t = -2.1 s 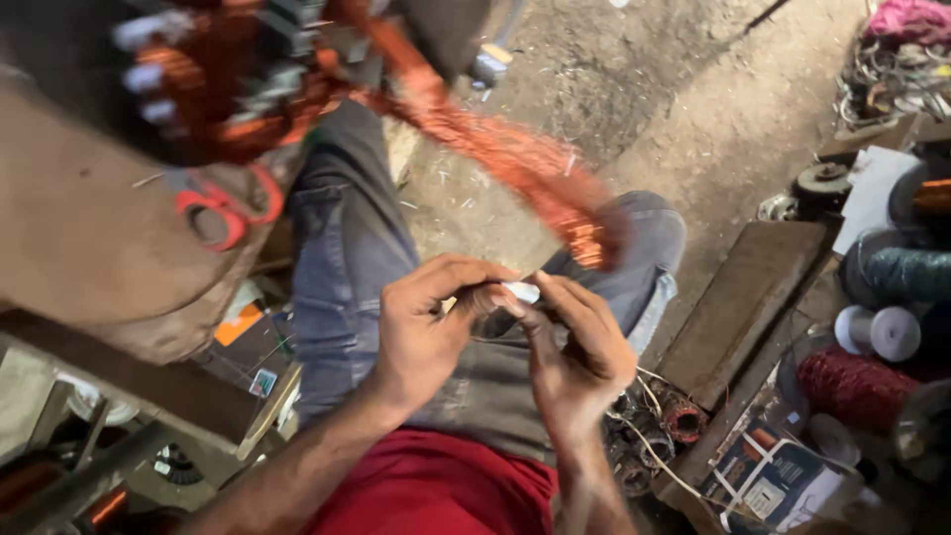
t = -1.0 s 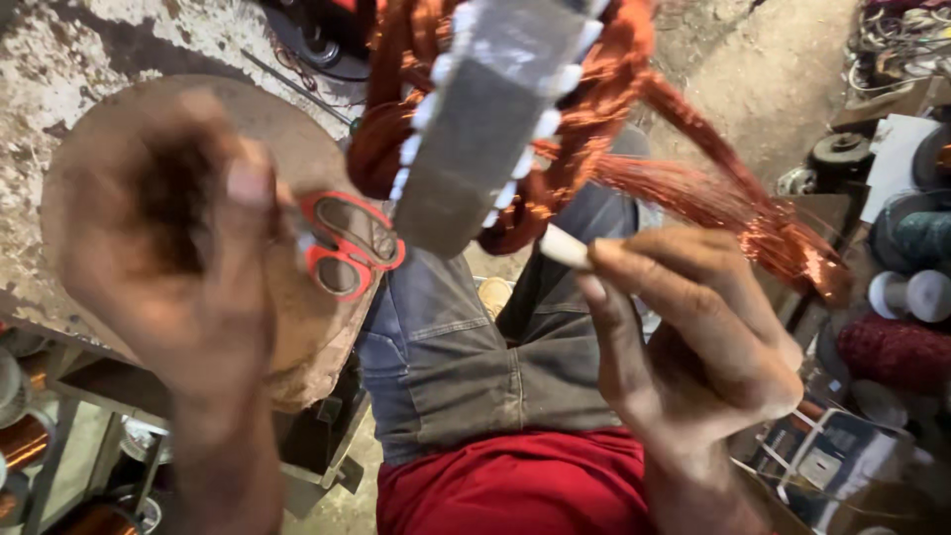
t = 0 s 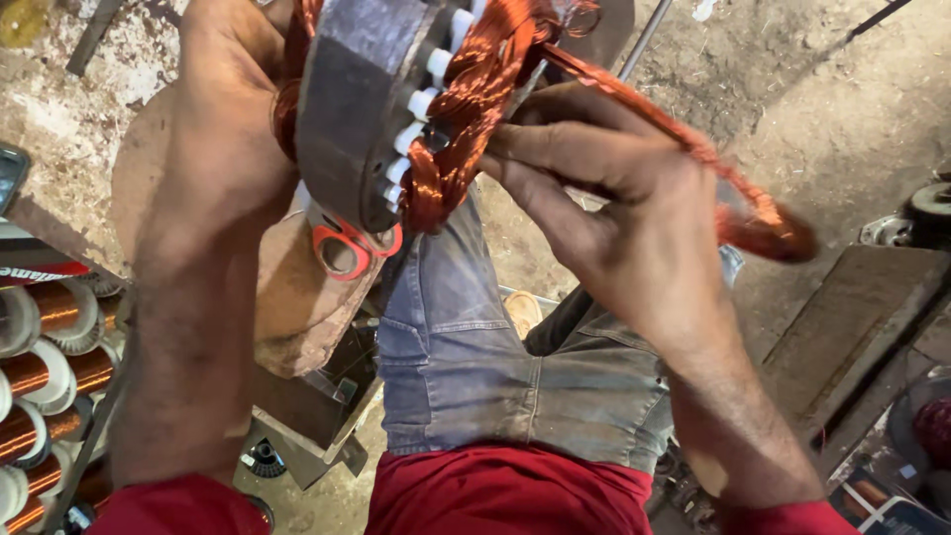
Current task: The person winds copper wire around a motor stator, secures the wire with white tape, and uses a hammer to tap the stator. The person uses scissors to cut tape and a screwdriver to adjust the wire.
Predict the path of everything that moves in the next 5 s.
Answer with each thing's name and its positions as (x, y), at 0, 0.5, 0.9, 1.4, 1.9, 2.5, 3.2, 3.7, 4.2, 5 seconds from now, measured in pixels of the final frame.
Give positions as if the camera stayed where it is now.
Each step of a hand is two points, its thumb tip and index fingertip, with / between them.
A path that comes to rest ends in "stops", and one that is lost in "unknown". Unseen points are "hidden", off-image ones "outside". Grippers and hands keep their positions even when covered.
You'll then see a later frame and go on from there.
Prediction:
loose copper wire coil loop: (691, 156) (691, 156) (691, 156) (691, 156) (624, 130) (622, 190) stops
left hand: (393, 72)/(381, 71) (399, 72)/(359, 22) (408, 89)/(347, 71) (390, 72)/(339, 21) (359, 45)/(331, 12) (345, 36)/(323, 44) (363, 45)/(337, 21) (384, 33)/(354, 18) (382, 57)/(348, 57) (329, 23)/outside
right hand: (502, 177)/(504, 139) (546, 186)/(492, 143) (553, 185)/(504, 154) (544, 179)/(485, 125) (563, 119)/(626, 62) (566, 118)/(544, 71) (577, 138)/(530, 78) (548, 113)/(547, 88) (542, 108)/(538, 79) (745, 179)/(765, 162)

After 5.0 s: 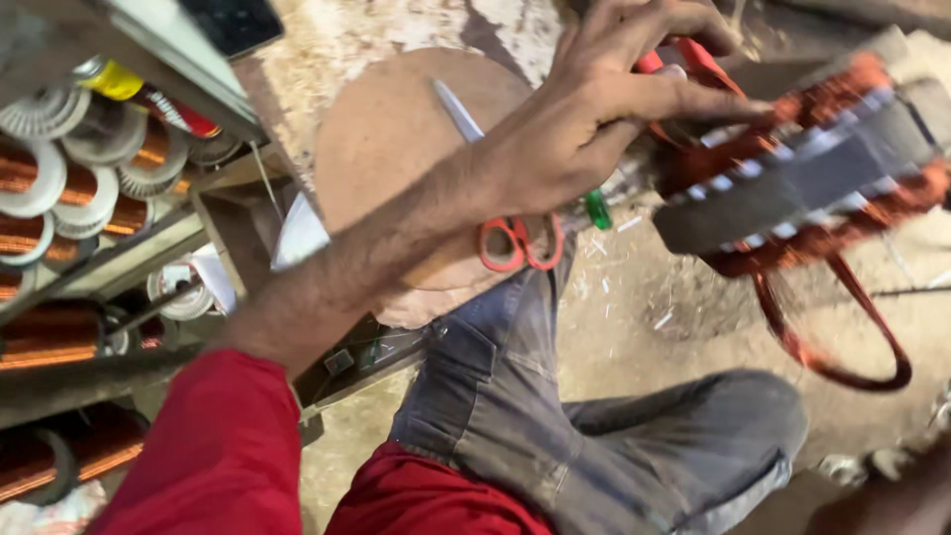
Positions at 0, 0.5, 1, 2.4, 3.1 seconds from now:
red-handled scissors: (505, 215) (498, 181) (530, 287) (533, 273) (511, 184)
small white insulation paper piece: hidden hidden hidden (448, 228) (567, 330)
left hand: (638, 96)/(722, 97) outside unknown
right hand: (847, 369)/(867, 364) (526, 277)/(513, 246) (571, 346)/(564, 324) (532, 336)/(549, 300) (584, 350)/(599, 323)

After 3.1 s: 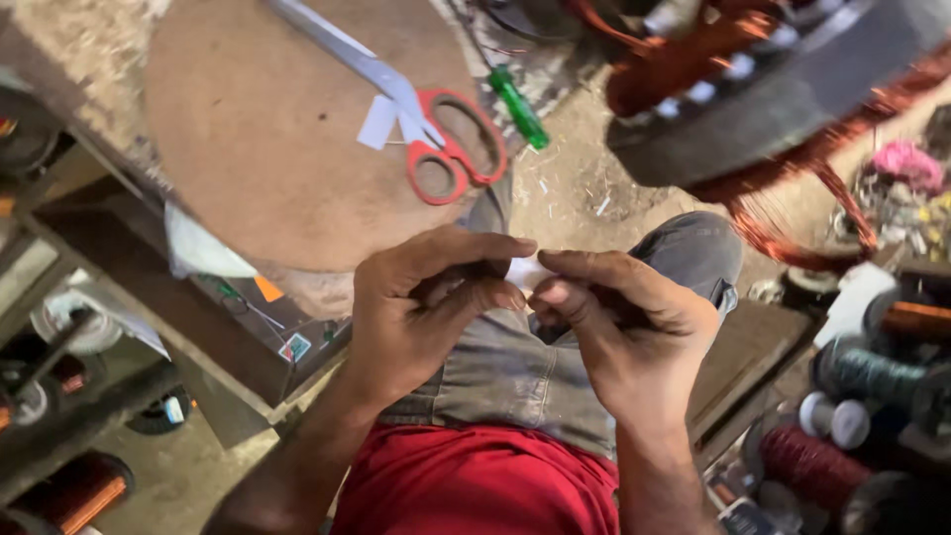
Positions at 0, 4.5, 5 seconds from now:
left hand: (514, 297)/(519, 245) outside outside
right hand: (548, 290)/(558, 258) (720, 129)/(733, 118) (718, 108)/(732, 104)

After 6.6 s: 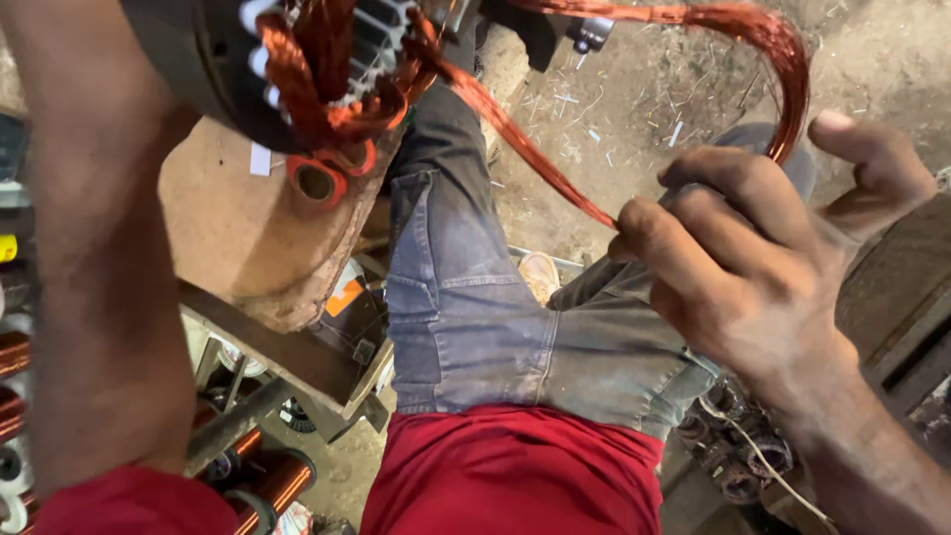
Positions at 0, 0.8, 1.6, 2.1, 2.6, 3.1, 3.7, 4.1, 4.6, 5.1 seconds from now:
loose copper wire coil loop: (654, 119) (649, 131) (678, 71) (678, 71) (678, 71) (678, 71) (678, 71) (678, 71) (694, 79) (634, 158)
left hand: outside outside (481, 258)/(525, 264) (457, 178)/(495, 194) (493, 381)/(533, 337) (157, 344)/(238, 352) (249, 290)/(256, 293) (149, 205)/(186, 241) (207, 0)/outside outside
right hand: (619, 217)/(638, 218) (723, 243)/(715, 213) (546, 321)/(521, 310) (590, 262)/(558, 265) (675, 257)/(642, 245) (384, 307)/(389, 261) (404, 247)/(402, 242) (513, 268)/(576, 175) (666, 215)/(692, 180) (847, 248)/(753, 165)

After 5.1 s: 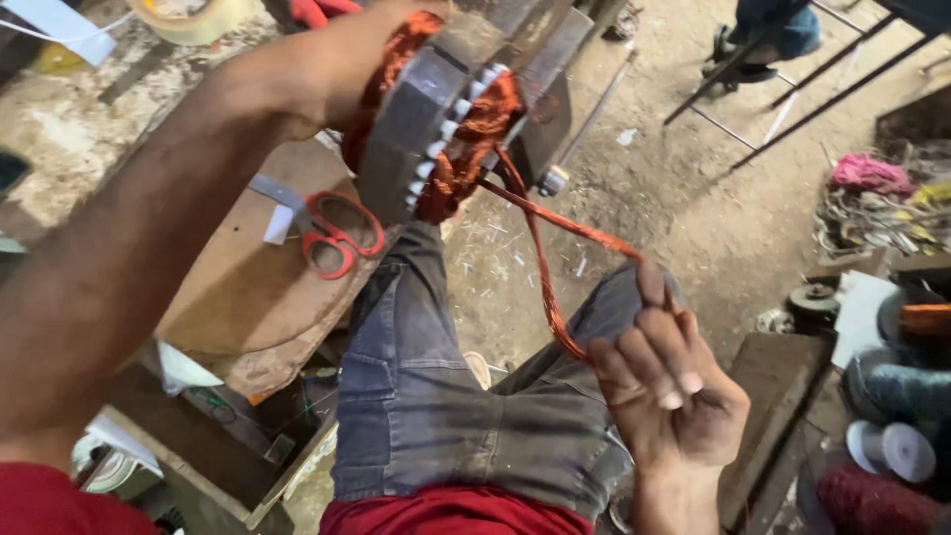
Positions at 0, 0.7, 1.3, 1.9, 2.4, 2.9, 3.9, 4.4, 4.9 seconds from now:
loose copper wire coil loop: (580, 267) (573, 201) (526, 160) (507, 193) (512, 160) (475, 196) (496, 230) stops
left hand: (427, 40)/(441, 71) (376, 90)/(397, 61) (339, 128)/(362, 98) (402, 149)/(413, 120) (343, 134)/(353, 128) (343, 145)/(366, 114) (416, 124)/(414, 86) (409, 96)/(408, 55) (401, 120)/(409, 88)
right hand: (700, 327)/(648, 279) (484, 255)/(463, 175) (482, 212)/(474, 182) (474, 217)/(480, 188) (476, 230)/(477, 191) (472, 194)/(477, 150) (490, 165)/(497, 132) (489, 178)/(498, 139) (496, 131)/(551, 90)

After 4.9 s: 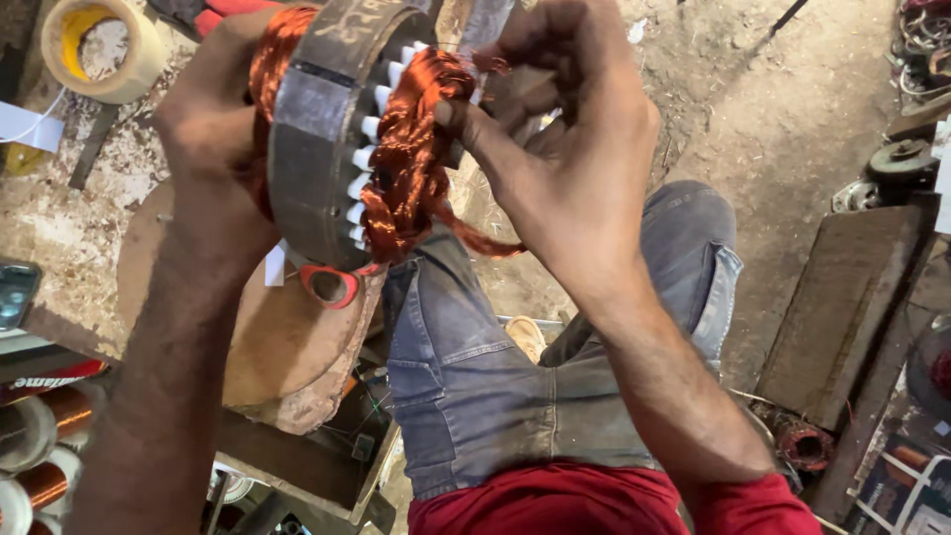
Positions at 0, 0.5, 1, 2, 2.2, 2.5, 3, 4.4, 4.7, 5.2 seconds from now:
loose copper wire coil loop: (483, 238) (483, 238) (511, 182) (542, 169) (538, 168) (554, 145) (560, 161) (537, 174) (540, 146) (578, 150)
left hand: (345, 124)/(339, 84) (355, 135)/(341, 106) (339, 149)/(312, 114) (381, 202)/(367, 136) (380, 208)/(362, 108) (379, 218)/(379, 115) (359, 216)/(342, 129) (366, 206)/(361, 121) (372, 204)/(371, 124) (373, 192)/(367, 147)
right hand: (457, 104)/(505, 33) (465, 154)/(503, 107) (520, 229)/(510, 232) (642, 152)/(632, 115) (618, 186)/(631, 150) (685, 97)/(678, 105) (664, 176)/(667, 155) (625, 140)/(624, 141) (615, 132)/(628, 145) (534, 258)/(525, 229)

